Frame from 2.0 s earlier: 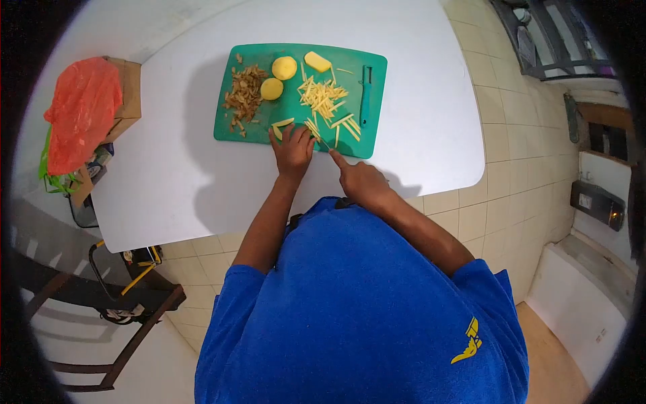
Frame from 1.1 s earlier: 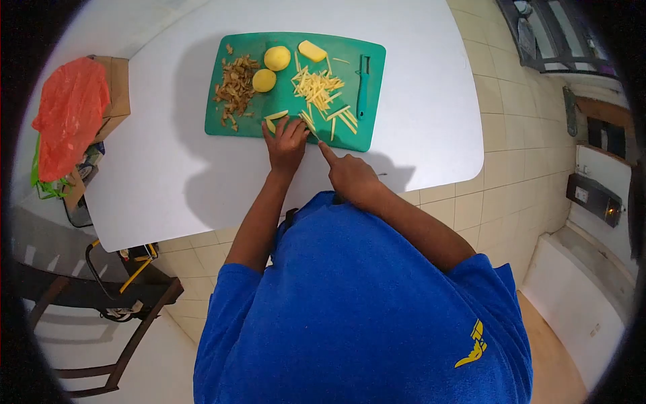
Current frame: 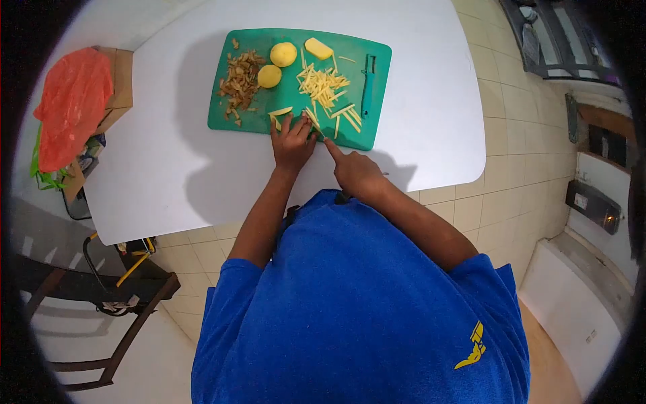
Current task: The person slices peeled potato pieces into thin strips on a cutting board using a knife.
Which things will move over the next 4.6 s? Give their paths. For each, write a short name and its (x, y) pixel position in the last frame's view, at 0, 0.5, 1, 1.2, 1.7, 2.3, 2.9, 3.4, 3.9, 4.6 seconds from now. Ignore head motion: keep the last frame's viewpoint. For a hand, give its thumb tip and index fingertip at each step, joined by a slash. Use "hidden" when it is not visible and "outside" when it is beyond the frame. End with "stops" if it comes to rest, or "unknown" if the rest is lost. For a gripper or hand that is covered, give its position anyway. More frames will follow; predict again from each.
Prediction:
kitchen knife with black handle: (327, 140) (334, 148) (340, 151) (335, 147) (331, 136) (326, 140) (324, 141) (326, 141) (322, 142) (328, 146)
left hand: (314, 134)/(310, 118) (316, 134)/(309, 120) (315, 135)/(311, 122) (315, 136)/(309, 123) (311, 134)/(307, 121) (309, 134)/(305, 121) (299, 131)/(294, 120) (309, 134)/(302, 123) stops
right hand: (341, 170)/(331, 142) (350, 179)/(338, 149) (358, 179)/(343, 150) (353, 175)/(340, 147) (345, 159)/(334, 136) (341, 162)/(329, 137) (339, 163)/(329, 140) (339, 164)/(328, 139) (338, 171)/(326, 142) (341, 174)/(332, 145)

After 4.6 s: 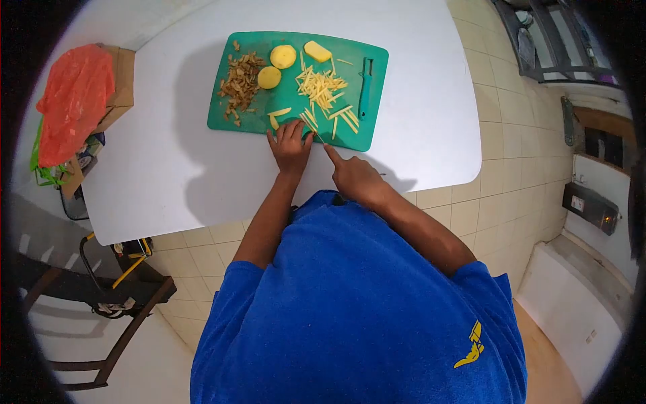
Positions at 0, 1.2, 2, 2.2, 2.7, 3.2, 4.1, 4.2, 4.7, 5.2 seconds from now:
kitchen knife with black handle: (326, 145) (331, 146) (335, 158) (336, 157) (350, 175) (373, 171) (388, 154) (387, 151) (348, 153) (323, 146)
left hand: (311, 135)/(302, 123) (295, 131)/(302, 119) (295, 133)/(302, 117) (294, 133)/(302, 118) (292, 132)/(302, 117) (311, 135)/(311, 134) (301, 86)/(297, 86) (299, 90)/(297, 91) (298, 124)/(291, 127) (299, 131)/(292, 122)
right hand: (339, 173)/(330, 145) (348, 174)/(336, 146) (349, 186)/(339, 156) (350, 187)/(342, 159) (368, 197)/(359, 172) (389, 198)/(382, 171) (402, 174)/(393, 148) (402, 171)/(393, 145) (364, 173)/(354, 146) (338, 165)/(326, 142)

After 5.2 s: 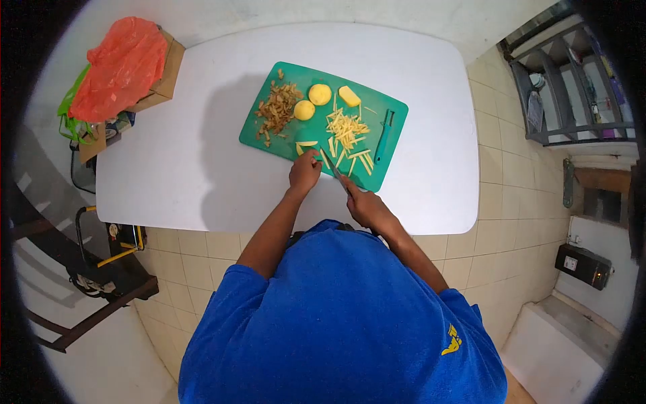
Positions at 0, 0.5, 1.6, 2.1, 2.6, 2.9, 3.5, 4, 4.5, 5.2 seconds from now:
kitchen knife with black handle: (341, 179) (338, 177) (334, 178) (331, 177) (330, 179) (330, 179) (330, 181) (330, 180) (332, 174) (401, 191)
right hand: (351, 198)/(345, 176) (345, 198)/(341, 175) (342, 206)/(338, 178) (339, 207)/(336, 180) (336, 209)/(334, 182) (335, 209)/(333, 181) (335, 211)/(334, 185) (336, 211)/(335, 183) (339, 203)/(338, 177) (393, 208)/(391, 214)

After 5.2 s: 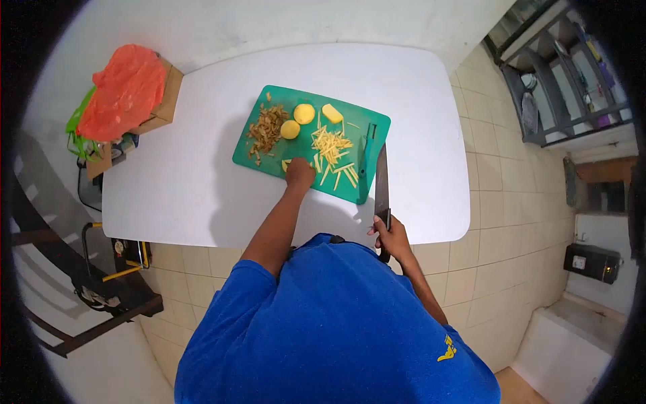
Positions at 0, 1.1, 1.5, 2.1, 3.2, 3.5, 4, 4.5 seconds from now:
kitchen knife with black handle: (383, 200) (331, 135) (342, 134) (350, 129) (372, 174) (335, 186) (326, 183) (320, 182)
narrow potato slice: hidden (319, 170) (318, 169) (302, 157) (317, 163) (311, 172) stops
left hand: (311, 168)/(305, 166) (322, 171)/(313, 161) (317, 170)/(310, 159) (299, 152)/(292, 146) (314, 156)/(311, 157) (309, 165)/(303, 162) (314, 176)/(308, 168) (312, 179)/(310, 170)
right hand: (376, 217)/(375, 223) (322, 166)/(331, 164) (323, 162)/(332, 158) (331, 154)/(339, 150) (362, 196)/(366, 195) (346, 208)/(346, 185) (337, 206)/(331, 183) (330, 205)/(327, 183)

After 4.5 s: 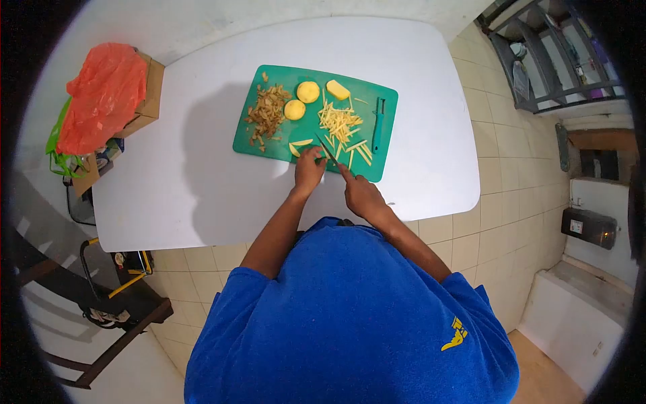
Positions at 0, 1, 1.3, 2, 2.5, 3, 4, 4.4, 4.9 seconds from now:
kitchen knife with black handle: (337, 164) (332, 166) (331, 166) (331, 169) (337, 161) (377, 163) (366, 131) (360, 130) (391, 116)
narrow potato slice: (324, 153) (325, 151) (326, 154) (325, 151) (324, 151) (327, 142) (350, 164) (329, 151) (324, 148)
left hand: (324, 160)/(321, 151) (321, 148)/(317, 151) (328, 148)/(319, 155) (328, 149)/(319, 152) (315, 149)/(310, 146) (325, 153)/(318, 144) (348, 169)/(345, 166) (328, 152)/(324, 149) (339, 152)/(329, 150)
right hand: (350, 187)/(344, 164) (341, 196)/(336, 169) (340, 198)/(335, 171) (339, 200)/(335, 173) (348, 190)/(346, 161) (379, 186)/(393, 160) (355, 164)/(357, 151) (352, 160)/(354, 150) (378, 134)/(380, 131)

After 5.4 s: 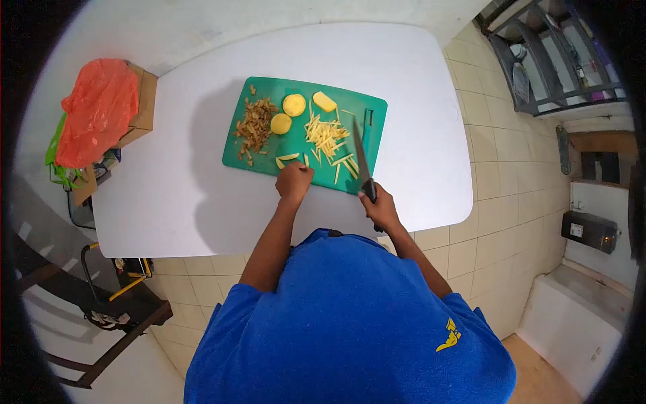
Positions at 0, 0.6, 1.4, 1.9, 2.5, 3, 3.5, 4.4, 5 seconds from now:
kitchen knife with black handle: (364, 172) (326, 174) (322, 177) (320, 176) (322, 179) (321, 176) (372, 190) (379, 174) (387, 178)
left hand: (311, 171)/(307, 172) (310, 172)/(305, 166) (309, 159)/(304, 162) (311, 159)/(307, 170) (313, 159)/(307, 170) (299, 162)/(300, 167) (317, 163)/(307, 159) (311, 139)/(309, 138) (338, 158)/(338, 149)
right hand: (359, 194)/(366, 188) (340, 195)/(331, 174) (336, 202)/(325, 178) (337, 204)/(325, 179) (337, 205)/(325, 181) (335, 203)/(329, 178) (369, 214)/(372, 214) (372, 196)/(374, 197) (379, 196)/(385, 188)

